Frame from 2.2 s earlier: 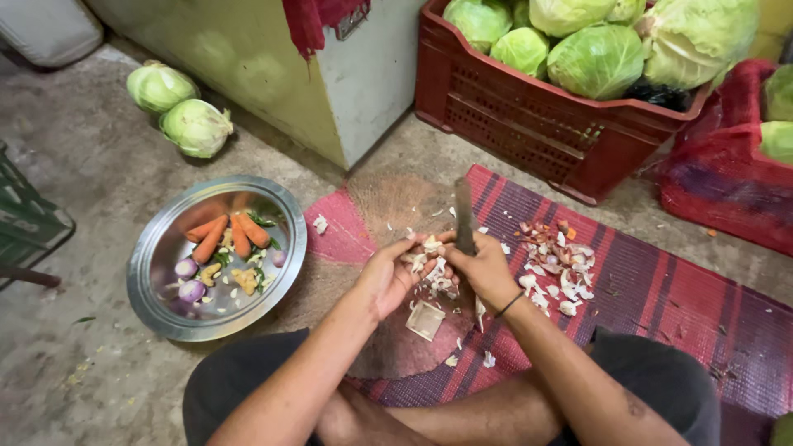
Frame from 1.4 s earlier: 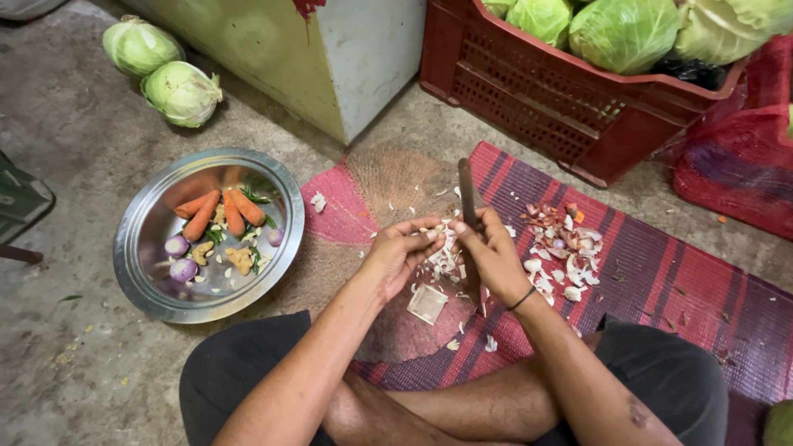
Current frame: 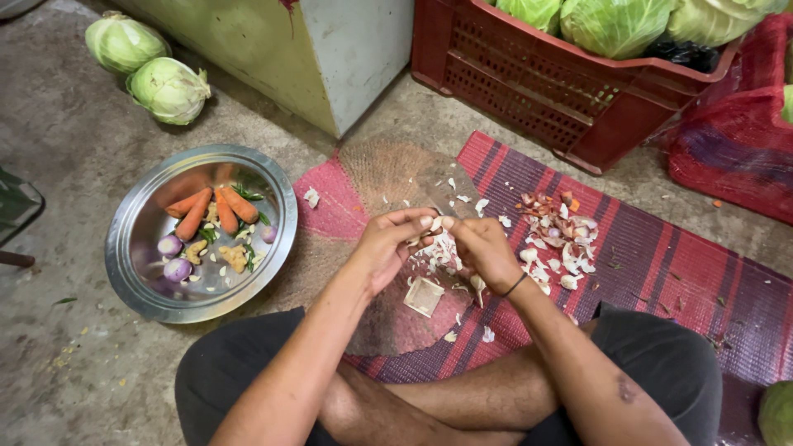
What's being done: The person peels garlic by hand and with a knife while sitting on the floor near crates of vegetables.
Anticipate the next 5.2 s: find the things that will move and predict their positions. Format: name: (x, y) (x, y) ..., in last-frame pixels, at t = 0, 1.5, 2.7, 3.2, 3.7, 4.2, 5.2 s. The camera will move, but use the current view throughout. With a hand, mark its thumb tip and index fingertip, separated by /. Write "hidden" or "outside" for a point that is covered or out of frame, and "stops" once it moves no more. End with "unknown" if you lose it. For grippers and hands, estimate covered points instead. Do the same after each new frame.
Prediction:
kitchen knife: hidden (473, 217) (462, 219) (461, 216) (461, 218) (486, 211) (465, 199)
handful of garlic cloves: (435, 223) (419, 224) (442, 230) (438, 224) (441, 227) (408, 238) (410, 235)
left hand: (425, 221)/(433, 216) (416, 211)/(425, 202) (437, 225)/(443, 230) (430, 221)/(434, 219) (437, 227)/(442, 222) (405, 217)/(415, 213) (409, 216)/(420, 213)
right hand: (449, 219)/(466, 251) (457, 220)/(454, 210) (446, 234)/(450, 237) (443, 229)/(444, 235) (447, 231)/(451, 238) (467, 217)/(467, 212) (447, 210)/(450, 217)

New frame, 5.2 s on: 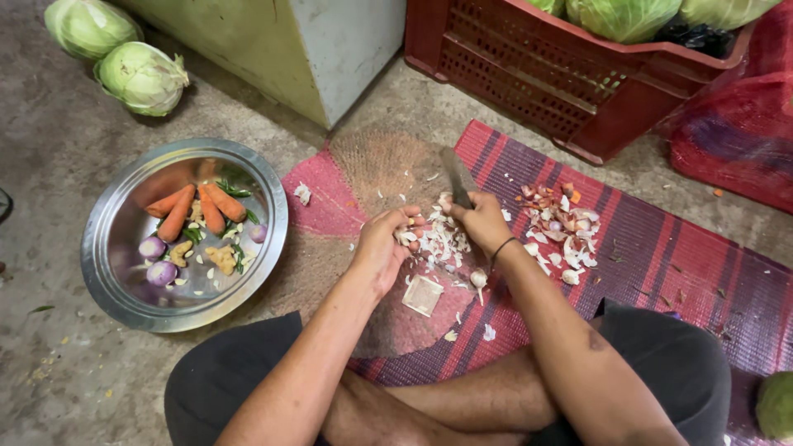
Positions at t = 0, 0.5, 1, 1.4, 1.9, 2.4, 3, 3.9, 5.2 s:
kitchen knife: (462, 196) (458, 212) (462, 219) (459, 217) (454, 217) (466, 214) (457, 219) (454, 217) (442, 231)
handful of garlic cloves: (406, 235) (431, 213) (438, 225) (439, 222) (438, 224) (430, 217) (437, 225) (437, 226) (414, 230)
left hand: (405, 215)/(416, 212) (424, 213)/(433, 207) (437, 224)/(441, 219) (437, 225)/(441, 218) (429, 224)/(439, 220) (422, 216)/(432, 208) (430, 221)/(440, 221) (430, 223)/(438, 226) (413, 214)/(422, 203)
right hand: (444, 207)/(447, 214) (437, 220)/(443, 228) (446, 227)/(466, 231) (448, 223)/(473, 241) (447, 222)/(454, 244) (454, 225)/(452, 226) (448, 227)/(453, 238) (447, 227)/(455, 249) (437, 241)/(444, 255)

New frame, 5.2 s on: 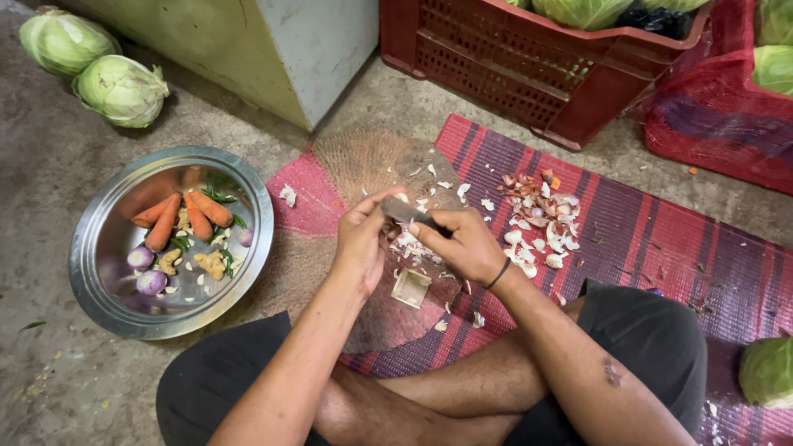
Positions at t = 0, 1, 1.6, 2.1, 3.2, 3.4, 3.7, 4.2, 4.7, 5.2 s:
kitchen knife: (421, 219) (442, 204) (442, 198) (445, 197) (447, 198) (448, 198) (447, 198) (469, 190) (461, 197) (458, 206)
handful of garlic cloves: (394, 221) (411, 216) (421, 209) (422, 210) (417, 205) (422, 208) (421, 207) (367, 202) (208, 198) (189, 208)
left hand: (392, 204)/(400, 193) (418, 215)/(418, 203) (408, 209)/(415, 199) (415, 212)/(425, 202) (404, 206)/(411, 205) (414, 215)/(420, 208) (412, 212)/(419, 210) (363, 189)/(370, 186) (191, 184)/(197, 178) (172, 201)/(174, 178)
right hand: (416, 230)/(425, 243) (429, 221)/(434, 222) (433, 211)/(427, 214) (431, 211)/(429, 213) (427, 210)/(425, 208) (432, 210)/(430, 210) (434, 210)/(430, 211) (443, 198)/(449, 199) (440, 211)/(444, 208) (437, 214)/(442, 212)

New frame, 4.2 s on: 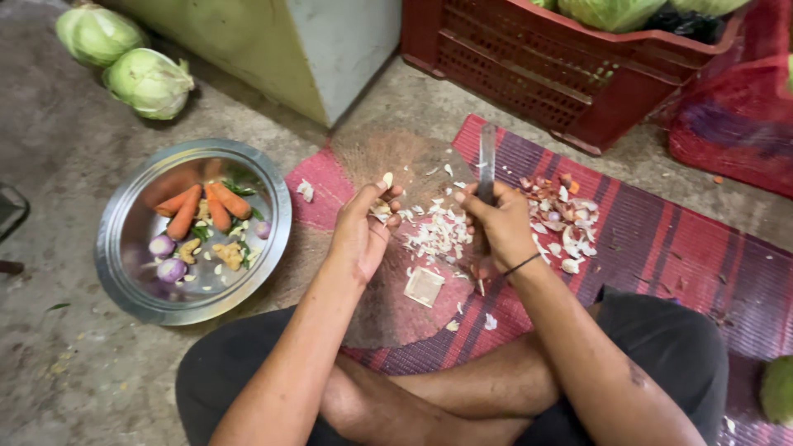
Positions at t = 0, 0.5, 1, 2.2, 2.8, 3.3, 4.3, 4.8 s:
kitchen knife: (486, 188) (477, 196) (474, 204) (467, 200) (465, 190) (469, 191) (453, 202) (457, 199)
handful of garlic cloves: (384, 198) (229, 191) (211, 201) (373, 215) (358, 200) (357, 193) (329, 188) (373, 198)
small garlic bulb with stem: hidden hidden (477, 271) (477, 271) (477, 271) (477, 271) (477, 271) (459, 278)
left hand: (380, 185)/(387, 183) (214, 177)/(220, 171) (195, 193)/(198, 171) (375, 201)/(376, 178) (357, 193)/(355, 171) (357, 172)/(358, 161) (319, 159)/(326, 151) (374, 171)/(376, 184)
right hand: (460, 196)/(466, 197) (456, 209)/(460, 206) (452, 211)/(458, 210) (462, 214)/(469, 206) (458, 205)/(462, 210) (454, 203)/(459, 206) (441, 215)/(445, 207) (443, 215)/(455, 205)

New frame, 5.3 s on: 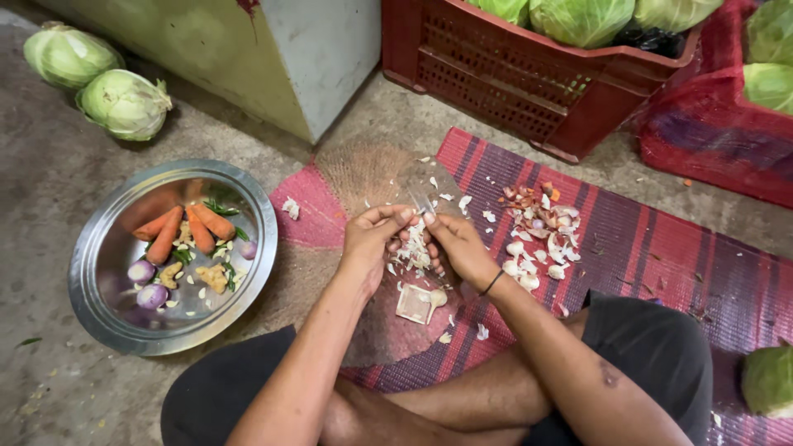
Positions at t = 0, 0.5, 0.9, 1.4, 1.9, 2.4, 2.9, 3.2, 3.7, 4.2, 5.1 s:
kitchen knife: (428, 213) (426, 208) (427, 216) (427, 216) (421, 212) (445, 207) (442, 222) (406, 247) (403, 249) (418, 256) (433, 207)
handful of garlic cloves: (416, 219) (416, 214) (419, 215) (420, 214) (417, 218) (398, 205) (390, 217) (391, 218) (391, 212) (394, 209) (407, 211)
left hand: (407, 213)/(410, 209) (410, 215)/(413, 208) (412, 216)/(415, 208) (412, 215)/(418, 206) (411, 219)/(420, 215) (393, 210)/(396, 196) (394, 211)/(396, 204) (396, 211)/(397, 204) (395, 207)/(397, 203) (397, 209)/(397, 204) (409, 214)/(408, 196)
right hand: (431, 218)/(427, 239) (425, 213)/(427, 238) (429, 211)/(441, 248) (429, 211)/(444, 245) (427, 215)/(432, 244) (428, 212)/(437, 229) (427, 237)/(442, 241) (406, 275)/(414, 246) (403, 272)/(407, 266) outside (434, 235)/(437, 210)

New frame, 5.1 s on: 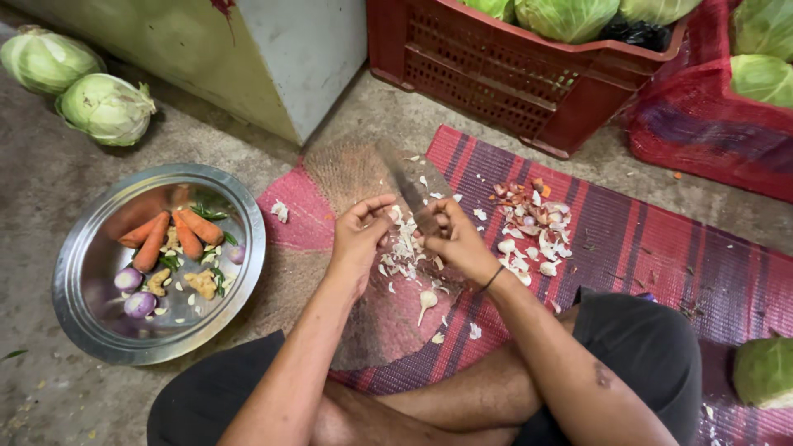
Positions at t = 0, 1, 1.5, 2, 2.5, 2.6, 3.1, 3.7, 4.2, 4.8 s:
kitchen knife: (419, 208) (425, 210) (423, 211) (422, 209) (423, 209) (429, 204) (422, 209) (448, 197) (412, 211) (416, 208)
handful of garlic cloves: (393, 213) (413, 223) (416, 227) (417, 228) (389, 205) (389, 202) (412, 217) (400, 210) stops
left hand: (395, 215)/(394, 198) (408, 226)/(412, 216) (412, 228)/(416, 226) (410, 228)/(413, 227) (384, 208)/(389, 200) (382, 209)/(385, 199) (408, 221)/(406, 211) (396, 214)/(398, 201) (395, 214)/(391, 204) (396, 214)/(393, 206)
right hand: (421, 236)/(424, 211) (417, 226)/(414, 225) (422, 225)/(431, 248) (426, 224)/(431, 248) (426, 224)/(434, 250) (426, 217)/(433, 243) (422, 219)/(430, 246) (430, 211)/(433, 219) (421, 224)/(421, 217) (425, 221)/(423, 217)

